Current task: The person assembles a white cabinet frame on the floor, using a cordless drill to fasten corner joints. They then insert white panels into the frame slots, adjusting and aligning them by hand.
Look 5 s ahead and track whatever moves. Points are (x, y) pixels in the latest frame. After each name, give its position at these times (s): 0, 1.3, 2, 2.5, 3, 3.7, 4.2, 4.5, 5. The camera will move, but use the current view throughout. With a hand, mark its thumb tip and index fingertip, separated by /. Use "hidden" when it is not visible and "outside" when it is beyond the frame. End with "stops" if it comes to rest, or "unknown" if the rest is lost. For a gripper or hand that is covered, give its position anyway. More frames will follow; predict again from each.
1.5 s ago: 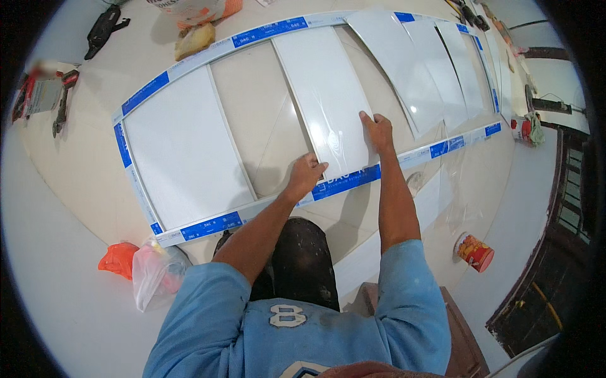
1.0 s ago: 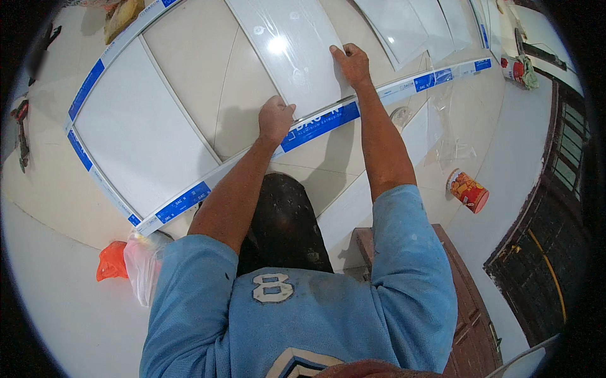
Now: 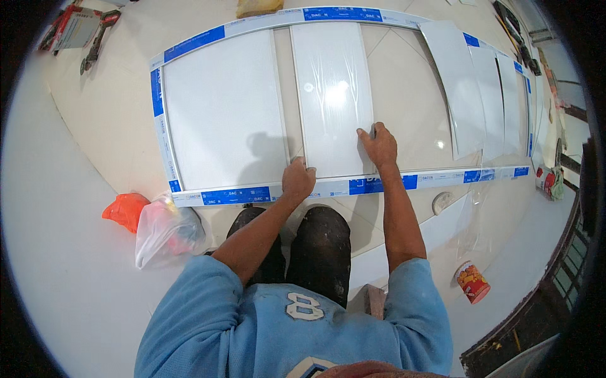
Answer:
glossy white rectangular panel: (333, 97) (324, 102) (321, 100) (325, 97) (325, 96) (324, 107) (321, 110) (318, 109) (319, 103)
left hand: (315, 169)/(304, 165) (286, 188)/(284, 162) (286, 197)/(288, 168) (175, 144)/(170, 144) (174, 152)/(168, 152) (172, 149)/(166, 154) (184, 128)/(152, 132) (173, 130)/(148, 135) (206, 91)/(189, 71)
right hand: (359, 131)/(374, 132) (360, 112)/(363, 111) (350, 115)/(360, 113) (348, 104)/(358, 99) (341, 101)/(362, 96) (330, 106)/(360, 92) (352, 90)/(360, 90) (347, 86)/(358, 93) (347, 94)/(355, 99)

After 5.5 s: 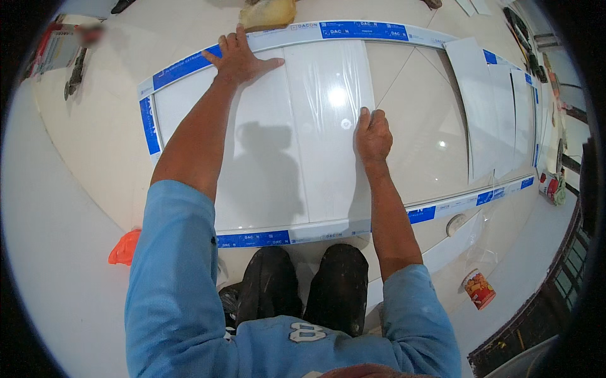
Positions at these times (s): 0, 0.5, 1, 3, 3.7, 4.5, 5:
right hand: (365, 112)/(372, 121) (365, 114)/(372, 123) (361, 112)/(368, 122) (367, 110)/(378, 117) (371, 116)/(376, 124) (366, 125)/(381, 125) (354, 127)/(372, 127)

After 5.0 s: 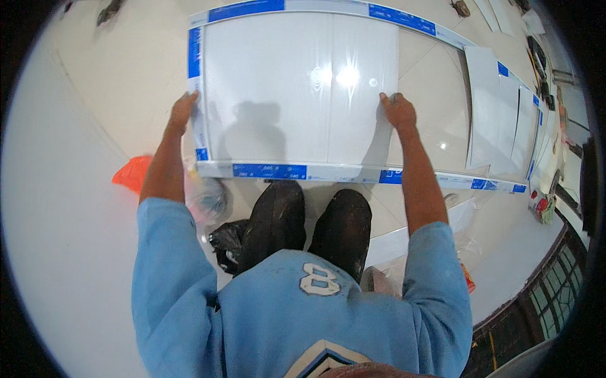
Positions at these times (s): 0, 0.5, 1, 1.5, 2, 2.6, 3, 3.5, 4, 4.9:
glossy white rectangular panel: (364, 89) (374, 102) stops
left hand: (195, 92)/(192, 93) (248, 180)/(236, 163) (299, 224)/(294, 194) (299, 223)/(289, 191) (302, 223)/(293, 191) (291, 231)/(287, 198) (292, 230)/(289, 196) (284, 226)/(283, 194) (280, 221)/(283, 192) (306, 196)/(313, 171)
right hand: (381, 95)/(395, 101) (374, 153)/(384, 146) (337, 217)/(358, 195) (343, 210)/(367, 191) (343, 183)/(369, 167) (350, 91)/(382, 87) (364, 102)/(393, 97) (380, 171)/(385, 167) (384, 224)/(399, 236) (453, 169)/(460, 171)

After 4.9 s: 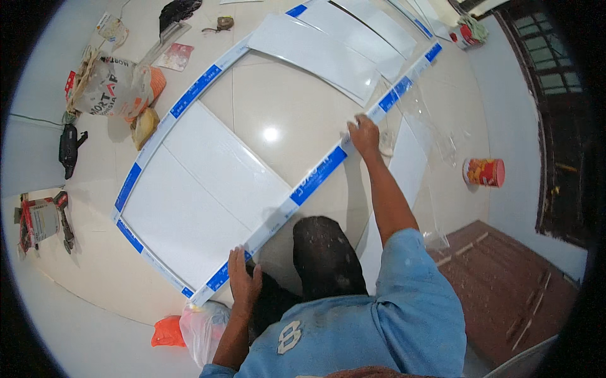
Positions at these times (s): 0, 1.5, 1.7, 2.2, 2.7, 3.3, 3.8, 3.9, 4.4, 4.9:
glossy white rectangular panel: (317, 55) (304, 62) (299, 76) (297, 72) (255, 115) (244, 130) (253, 129) stops
long narrow white panel: (401, 180) (401, 180) (401, 180) (401, 180) (401, 180) (401, 180) (387, 205) (390, 210) (381, 210) (435, 182)
left hand: (257, 268)/(242, 249) (255, 285)/(240, 271) (257, 285)/(240, 272) (264, 267)/(247, 257) (258, 271)/(243, 262) (253, 274)/(242, 264) (249, 275)/(236, 264) (249, 278)/(236, 267) (241, 284)/(230, 274) (251, 286)/(241, 275)
right hand: (348, 122)/(358, 115) (337, 98)/(360, 78) (327, 112)/(352, 93) (335, 93)/(337, 94) (305, 125)/(312, 134) (304, 138)/(308, 132) (374, 232)/(400, 238) (379, 235)/(401, 241) (391, 232)/(393, 240) (431, 213)/(431, 223)

